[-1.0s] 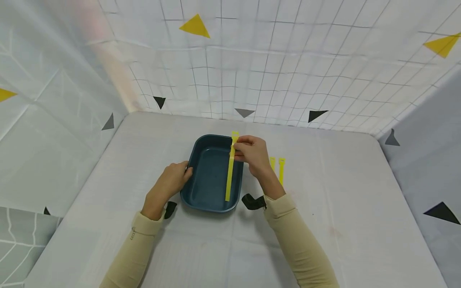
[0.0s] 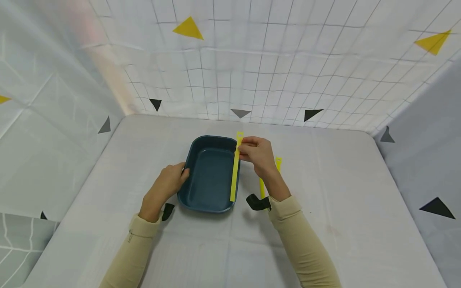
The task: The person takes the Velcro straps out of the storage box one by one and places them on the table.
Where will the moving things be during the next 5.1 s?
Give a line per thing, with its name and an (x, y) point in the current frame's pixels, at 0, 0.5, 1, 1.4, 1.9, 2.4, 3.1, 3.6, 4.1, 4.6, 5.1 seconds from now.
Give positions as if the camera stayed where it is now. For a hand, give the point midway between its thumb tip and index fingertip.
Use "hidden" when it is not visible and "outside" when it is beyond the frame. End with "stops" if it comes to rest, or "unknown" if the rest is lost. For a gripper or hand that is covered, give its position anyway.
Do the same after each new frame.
yellow Velcro strap: (236, 167) (238, 169) (241, 170) (246, 171) (252, 174) (258, 176) (268, 179) (278, 183) (287, 186) stops
right hand: (244, 144) (246, 145) (248, 147) (252, 147) (260, 150) (266, 152) (276, 156) (287, 160) (296, 164) stops

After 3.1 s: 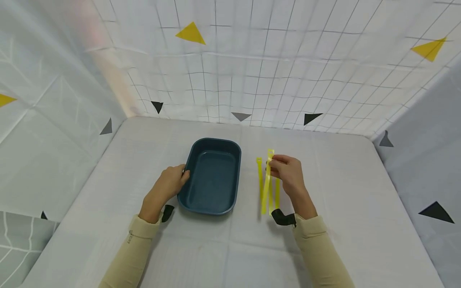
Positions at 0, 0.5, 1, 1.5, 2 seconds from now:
yellow Velcro strap: (267, 182) (278, 185) (286, 189) stops
right hand: (276, 159) (286, 163) (295, 167) stops

